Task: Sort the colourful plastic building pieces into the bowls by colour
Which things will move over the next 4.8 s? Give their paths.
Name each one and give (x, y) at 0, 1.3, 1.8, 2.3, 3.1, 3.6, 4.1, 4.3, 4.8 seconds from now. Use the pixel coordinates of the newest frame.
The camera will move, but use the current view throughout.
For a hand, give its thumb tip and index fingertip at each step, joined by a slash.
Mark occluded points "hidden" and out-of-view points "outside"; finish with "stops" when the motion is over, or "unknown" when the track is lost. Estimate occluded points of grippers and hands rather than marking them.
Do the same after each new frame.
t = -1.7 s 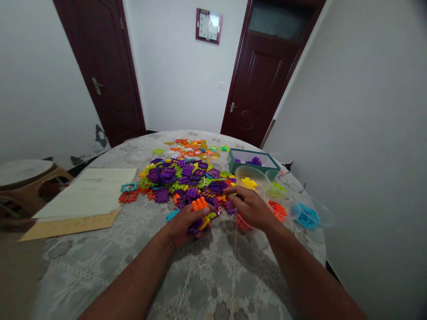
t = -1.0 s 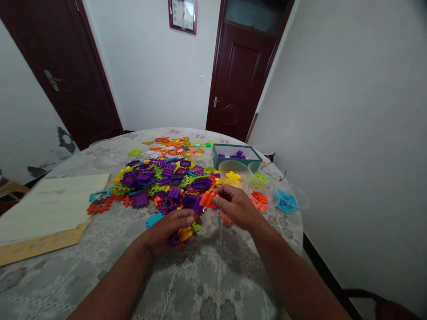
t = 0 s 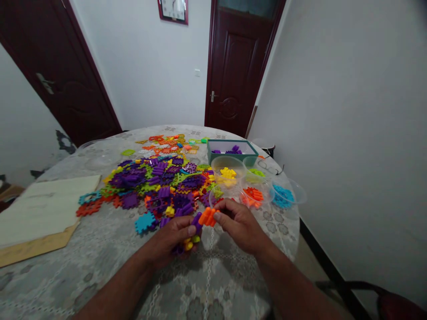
small purple building piece: (197, 222) (208, 172) hidden hidden hidden hidden hidden hidden hidden
yellow ridged building piece: (189, 244) (178, 227) (168, 214) (169, 213) (179, 205) (219, 169) hidden hidden hidden
lime green gear piece: (196, 238) (183, 217) hidden hidden (170, 206) (175, 206) (181, 207) (198, 195) hidden
handful of purple building pieces: (179, 248) (168, 238) (163, 228) (174, 224) (167, 232) (168, 231) (168, 234) (169, 228) (166, 201)
left hand: (198, 227)/(198, 235) (181, 205)/(188, 212) (154, 193)/(176, 200) (166, 213)/(174, 197) (180, 212)/(181, 196) (178, 213)/(178, 192) (181, 211)/(182, 192) (177, 204)/(181, 195) (170, 205)/(166, 192)
right hand: (212, 215)/(212, 216) (211, 174)/(211, 169) (170, 221)/(161, 212) (176, 226)/(177, 224) (183, 208)/(179, 203) (222, 170)/(222, 164) (188, 208)/(183, 205) (208, 194)/(204, 190) (247, 173)/(242, 168)

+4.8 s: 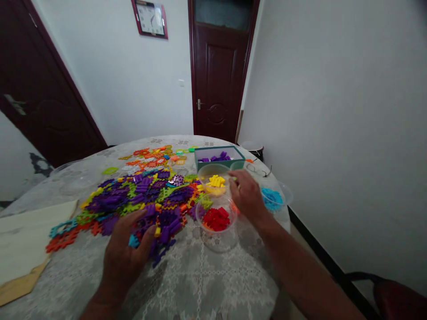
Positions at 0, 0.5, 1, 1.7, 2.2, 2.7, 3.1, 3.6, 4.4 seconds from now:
handful of purple building pieces: (148, 222) (162, 243) (162, 243) (162, 243) (162, 243) hidden hidden hidden hidden
bunch of mostly purple building pieces: hidden hidden hidden hidden (171, 224) (162, 234) stops
left hand: (154, 226)/(149, 212) (155, 271)/(135, 239) (154, 274)/(134, 242) (162, 262)/(142, 222) (170, 249)/(155, 219) (164, 250)/(156, 224) (161, 249)/(157, 229) (156, 250)/(155, 227) (148, 243)/(152, 226)
right hand: (232, 182)/(227, 176) (187, 280)/(185, 279) (191, 318)/(181, 316) (193, 284)/(177, 274) (184, 258)/(180, 229) (172, 240)/(171, 219) (170, 239)/(168, 224) (171, 240)/(165, 227) (168, 235)/(165, 225)

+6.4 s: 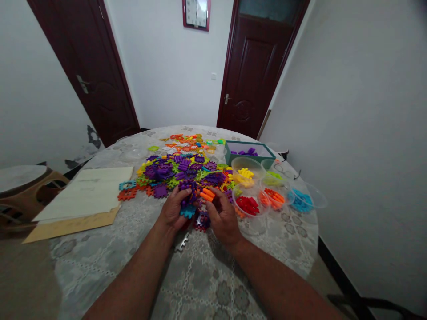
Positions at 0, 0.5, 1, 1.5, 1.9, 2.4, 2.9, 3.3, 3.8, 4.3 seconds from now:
orange ridged building piece: (207, 195) (212, 194) (212, 194) (278, 181) hidden hidden hidden hidden hidden hidden
bunch of mostly purple building pieces: (187, 197) (188, 197) (189, 196) (191, 195) (193, 199) (198, 201) (199, 201) (195, 203) stops
small purple building piece: hidden hidden hidden hidden hidden hidden (206, 192) (224, 176) (238, 158) hidden
blue gear piece: (188, 212) (188, 210) (188, 210) (189, 212) (190, 215) (191, 220) stops
left hand: (194, 191)/(189, 185) (194, 190)/(189, 184) (196, 190)/(190, 183) (199, 191)/(192, 186) (200, 192)/(196, 188) (205, 198)/(205, 189) (206, 198)/(207, 186) (205, 197)/(205, 191) (203, 196)/(203, 188) (204, 197)/(205, 192)
right hand: (207, 203)/(209, 189) (210, 203)/(213, 193) (215, 202)/(215, 187) (282, 184)/(282, 175) (242, 190)/(238, 183) (209, 192)/(204, 187) (211, 193)/(211, 192) (222, 182)/(223, 181) (242, 159)/(242, 156) (214, 187)/(210, 185)

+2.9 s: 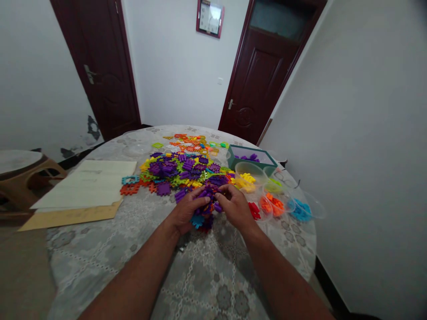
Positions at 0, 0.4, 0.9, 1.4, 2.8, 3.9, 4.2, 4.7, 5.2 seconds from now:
small purple building piece: (212, 193) (231, 179) (245, 162) hidden hidden hidden hidden hidden hidden
orange open gear piece: hidden hidden hidden hidden hidden hidden (206, 199) (215, 200) (230, 193)
left hand: (213, 199)/(213, 187) (212, 198)/(211, 192) (209, 196)/(209, 189) (211, 198)/(212, 193) (208, 193)/(206, 191) (201, 185)/(203, 189) (203, 186)/(206, 187) (202, 187)/(205, 189) (201, 185)/(204, 190)
right hand: (217, 194)/(217, 193) (230, 185)/(230, 184) (248, 164)/(248, 161) (221, 189)/(217, 187) (206, 203)/(204, 190) (243, 165)/(242, 162) (210, 201)/(206, 195) (225, 198)/(220, 195) (238, 193)/(236, 190)

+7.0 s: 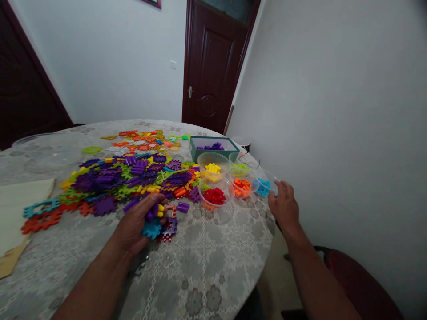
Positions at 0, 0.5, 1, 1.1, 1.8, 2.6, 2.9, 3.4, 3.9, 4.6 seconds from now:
small purple building piece: hidden hidden hidden hidden (158, 225) (210, 142) hidden hidden hidden hidden
small purple building piece: hidden hidden hidden hidden hidden (161, 201) (170, 203) (174, 207) (204, 146) hidden
small yellow building piece: (161, 210) (161, 209) (160, 212) (161, 212) (161, 210) (161, 213) (160, 217) (165, 207) (161, 203) (156, 199)
left hand: (160, 196)/(163, 199) (161, 196)/(163, 199) (148, 192)/(161, 198) (147, 192)/(162, 198) (154, 211)/(161, 198) (163, 200)/(161, 196) (167, 202)/(168, 197) (169, 207)/(172, 196) (162, 206)/(162, 193) (159, 203)/(156, 190)
right hand: (272, 191)/(273, 182) (268, 188)/(266, 187) (246, 196)/(242, 189) (232, 200)/(226, 194) (159, 231)/(152, 223) (209, 144)/(209, 137) (166, 209)/(155, 196) (171, 208)/(164, 200) (201, 150)/(200, 143) (158, 232)/(152, 227)

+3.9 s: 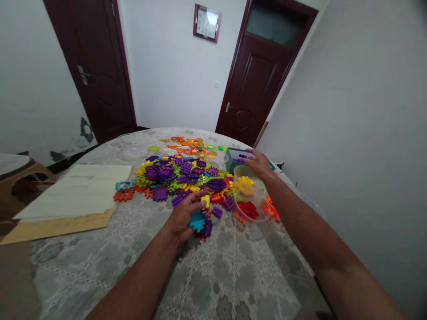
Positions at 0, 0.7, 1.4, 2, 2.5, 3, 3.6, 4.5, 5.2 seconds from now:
blue gear piece: (197, 222) (196, 215) (296, 202) hidden hidden hidden hidden hidden hidden
small yellow building piece: (206, 201) (203, 196) (207, 198) (213, 202) (223, 213) (257, 171) hidden hidden hidden
bunch of mixed-colour building pieces: hidden hidden hidden hidden hidden hidden (203, 195) (194, 203) (197, 203)
left hand: (208, 203)/(207, 193) (205, 200)/(203, 189) (210, 202)/(207, 191) (217, 206)/(213, 193) (223, 215)/(219, 214) (191, 189)/(189, 187) (207, 212)/(193, 186) (194, 216)/(188, 191) unknown
right hand: (242, 161)/(241, 154) (202, 225)/(198, 219) (303, 202)/(300, 197) (303, 202)/(296, 195) (227, 213)/(222, 208) (258, 164)/(257, 159) (210, 174)/(216, 175) (200, 196)/(199, 198) (203, 192)/(199, 195)

